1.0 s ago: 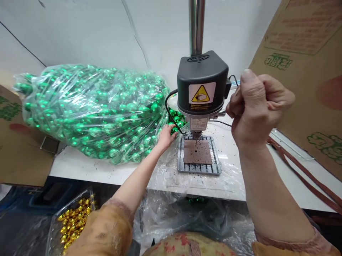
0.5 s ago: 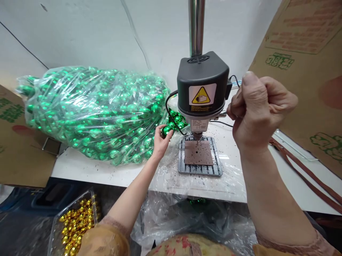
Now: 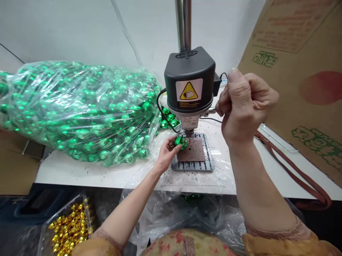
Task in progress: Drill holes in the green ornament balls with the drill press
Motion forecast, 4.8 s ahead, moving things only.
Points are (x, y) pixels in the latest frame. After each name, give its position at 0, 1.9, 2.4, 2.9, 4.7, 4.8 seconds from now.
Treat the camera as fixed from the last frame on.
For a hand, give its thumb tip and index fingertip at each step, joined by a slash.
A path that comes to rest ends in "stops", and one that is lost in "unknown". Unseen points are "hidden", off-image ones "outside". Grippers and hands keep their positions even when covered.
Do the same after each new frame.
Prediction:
shiny green ornament ball: (181, 143) (190, 146) (190, 146) (191, 146) hidden hidden
left hand: (182, 144)/(177, 137) (196, 151)/(190, 140) (196, 151)/(190, 140) (196, 151)/(190, 140) (163, 120)/(160, 118) (159, 120)/(156, 119)

